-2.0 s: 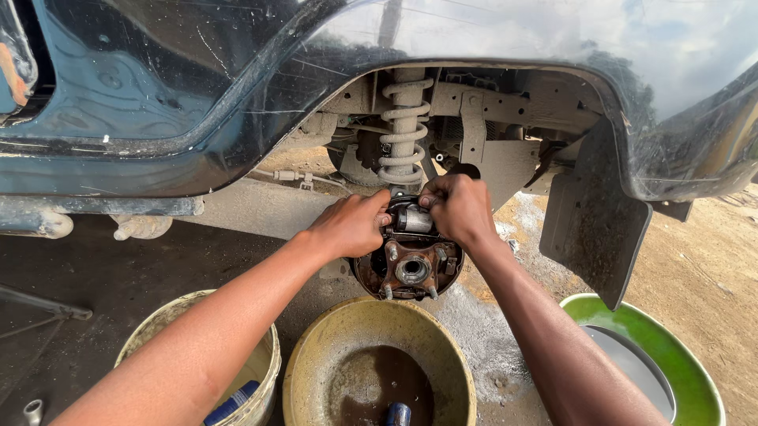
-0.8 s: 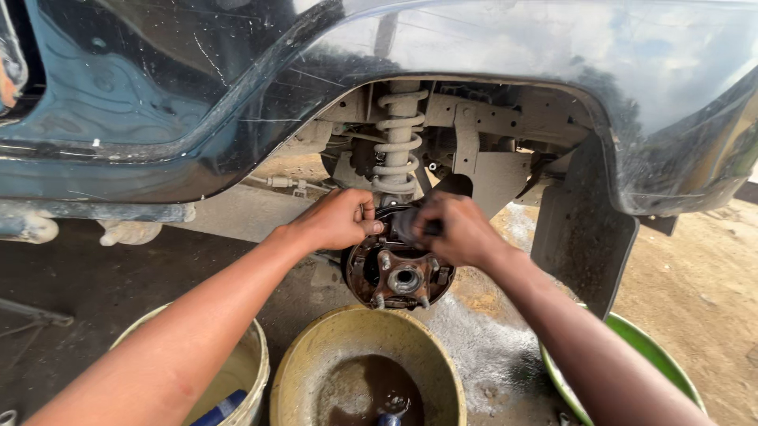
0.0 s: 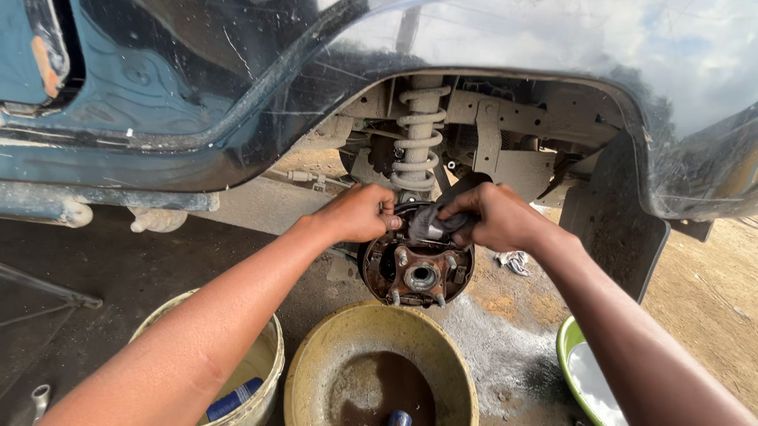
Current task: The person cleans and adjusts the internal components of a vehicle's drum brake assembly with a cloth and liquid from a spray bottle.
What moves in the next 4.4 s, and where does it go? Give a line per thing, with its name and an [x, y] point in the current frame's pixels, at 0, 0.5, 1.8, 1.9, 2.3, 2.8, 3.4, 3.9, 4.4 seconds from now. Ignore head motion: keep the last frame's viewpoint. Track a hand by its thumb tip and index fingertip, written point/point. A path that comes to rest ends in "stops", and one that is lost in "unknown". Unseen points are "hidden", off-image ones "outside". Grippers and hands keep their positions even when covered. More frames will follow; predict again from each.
dark grey cloth: [434, 222] [420, 224] [429, 224] [427, 222] [434, 215] [421, 221] [415, 218] [400, 213] [418, 220]
left hand: [400, 227]/[383, 224] [409, 243]/[401, 219] [425, 222]/[403, 220] [422, 222]/[399, 222] [403, 238]/[417, 215] [392, 243]/[410, 212] [398, 226]/[401, 210] [388, 227]/[380, 224] [383, 221]/[384, 220]
right hand: [461, 237]/[436, 217] [429, 245]/[420, 216] [442, 221]/[431, 209] [437, 221]/[428, 206] [441, 221]/[448, 212] [431, 228]/[429, 206] [419, 232]/[420, 219] [407, 212]/[402, 205] [413, 214]/[418, 208]

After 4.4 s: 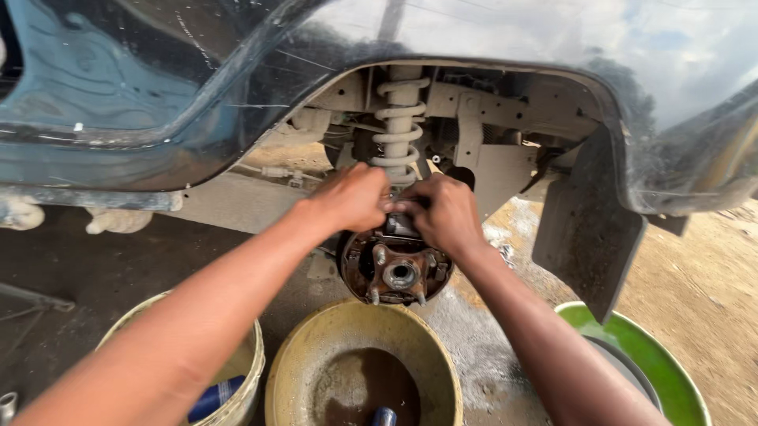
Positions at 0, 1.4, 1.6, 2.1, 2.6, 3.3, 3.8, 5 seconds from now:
dark grey cloth: [405, 213] [437, 226] [427, 227] [408, 217] [407, 218] [417, 220] [408, 215] [396, 209]
left hand: [370, 214]/[370, 214] [398, 227]/[399, 230] [395, 246]/[399, 237] [403, 232]/[400, 205] [390, 232]/[394, 209] [394, 220]/[395, 203] [378, 225]/[384, 211] [374, 218]/[380, 202]
right hand: [400, 207]/[406, 201] [441, 241]/[430, 221] [439, 242]/[422, 214] [434, 223]/[423, 205] [419, 227]/[415, 198] [439, 219]/[421, 206] [434, 220]/[436, 203] [421, 221]/[412, 217]

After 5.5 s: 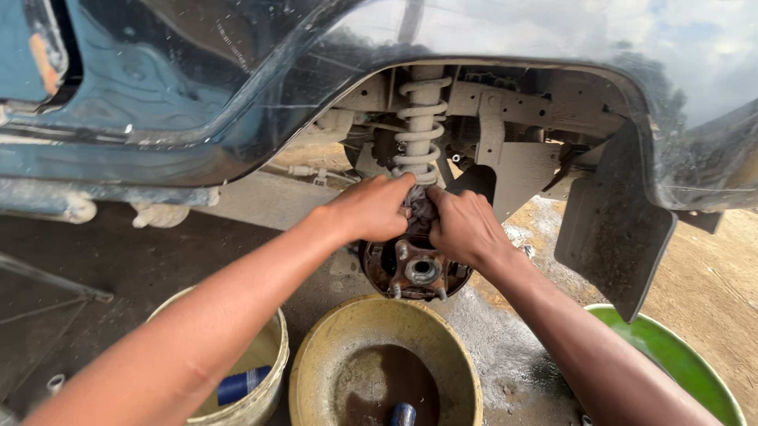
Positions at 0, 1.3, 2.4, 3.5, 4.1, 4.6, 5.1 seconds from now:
dark grey cloth: [419, 211] [417, 215] [461, 222] [403, 216] [402, 215] [386, 218] [403, 214]
left hand: [399, 218]/[404, 191] [395, 226]/[398, 201] [393, 212]/[391, 200] [378, 222]/[390, 201] [370, 233]/[368, 219] [360, 210]/[350, 207] [359, 211]/[350, 207]
right hand: [451, 222]/[436, 204] [449, 226]/[434, 209] [463, 222]/[449, 201] [414, 228]/[406, 199] [416, 223]/[404, 203] [397, 213]/[394, 203] [396, 209]/[400, 194]

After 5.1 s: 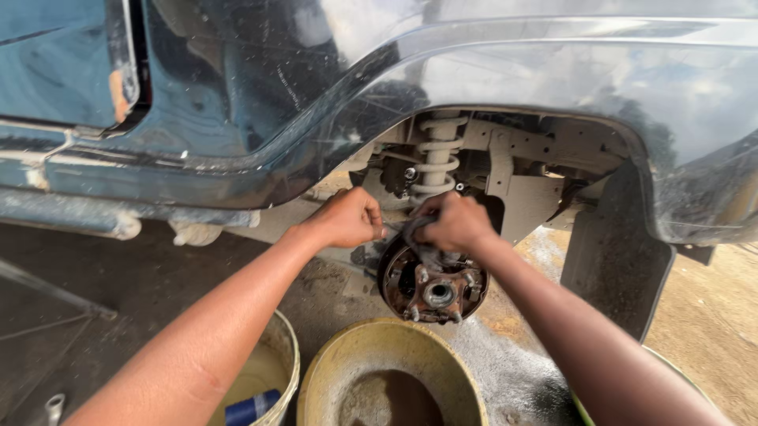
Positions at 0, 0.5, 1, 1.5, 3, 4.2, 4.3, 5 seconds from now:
dark grey cloth: [424, 240] [467, 247] [484, 262] [488, 265] [482, 264] [443, 267] [443, 267] [433, 277]
left hand: [382, 236]/[372, 231] [401, 241]/[387, 237] [409, 258]/[389, 249] [411, 256]/[387, 245] [409, 257]/[385, 248] [415, 254]/[384, 252] stops
right hand: [419, 235]/[421, 221] [487, 250]/[465, 238] [481, 257]/[475, 248] [490, 257]/[480, 251] [487, 252]/[472, 248] [457, 255]/[463, 265] [455, 257]/[462, 264] [445, 266]/[445, 271]

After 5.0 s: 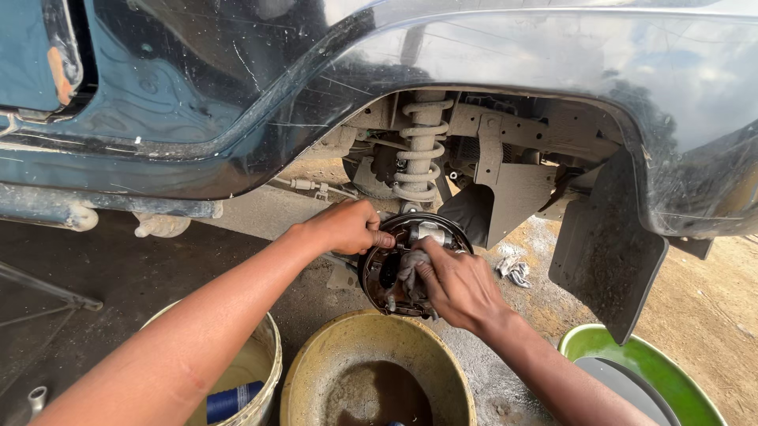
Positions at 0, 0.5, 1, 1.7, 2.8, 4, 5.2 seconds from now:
dark grey cloth: [411, 269] [436, 264] [418, 259] [427, 274] [447, 260] [436, 225] [448, 220]
blue plastic cup with white stripes: [235, 401] [235, 401] [235, 401] [235, 401] [235, 401] [235, 401] [232, 380]
left hand: [395, 246]/[363, 247] [392, 243]/[364, 249] [390, 243]/[368, 247] [393, 246]/[362, 253] [385, 258]/[359, 256] [250, 354]/[260, 304] [229, 404]/[232, 363]
right hand: [423, 257]/[425, 262] [451, 249]/[453, 257] [422, 245]/[437, 223] [434, 262]/[424, 251] [461, 264]/[441, 243] [451, 219]/[444, 213] [466, 219]/[457, 213]

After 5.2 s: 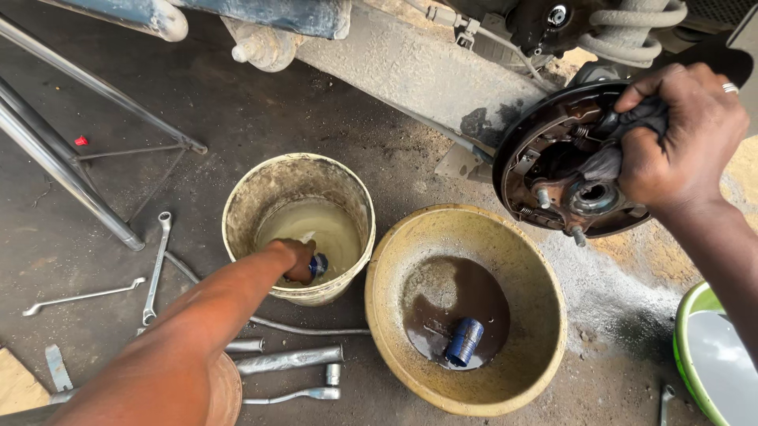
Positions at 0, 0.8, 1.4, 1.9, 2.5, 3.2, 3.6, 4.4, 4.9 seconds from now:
dark grey cloth: [623, 136] [602, 140] [612, 182] [611, 163] [602, 164] [553, 257] [494, 252] [475, 259] [491, 277]
blue plastic cup with white stripes: [315, 266] [421, 183] [614, 119] [671, 94] [634, 98] [459, 232] [463, 378] stops
left hand: [307, 283]/[311, 246] [396, 178]/[385, 170] [536, 130]/[550, 96] [546, 132]/[584, 117] [542, 142]/[558, 126] [454, 226]/[453, 192] [493, 239]/[487, 245] [464, 221]/[469, 226] [490, 249]/[485, 238]
right hand: [657, 140]/[643, 129] [613, 139]/[606, 113] [618, 158]/[609, 139] [618, 154]/[631, 110] [634, 148]/[617, 114] [587, 249]/[570, 237] [513, 248]/[507, 258] [544, 277]/[540, 265] [509, 261]/[516, 263]

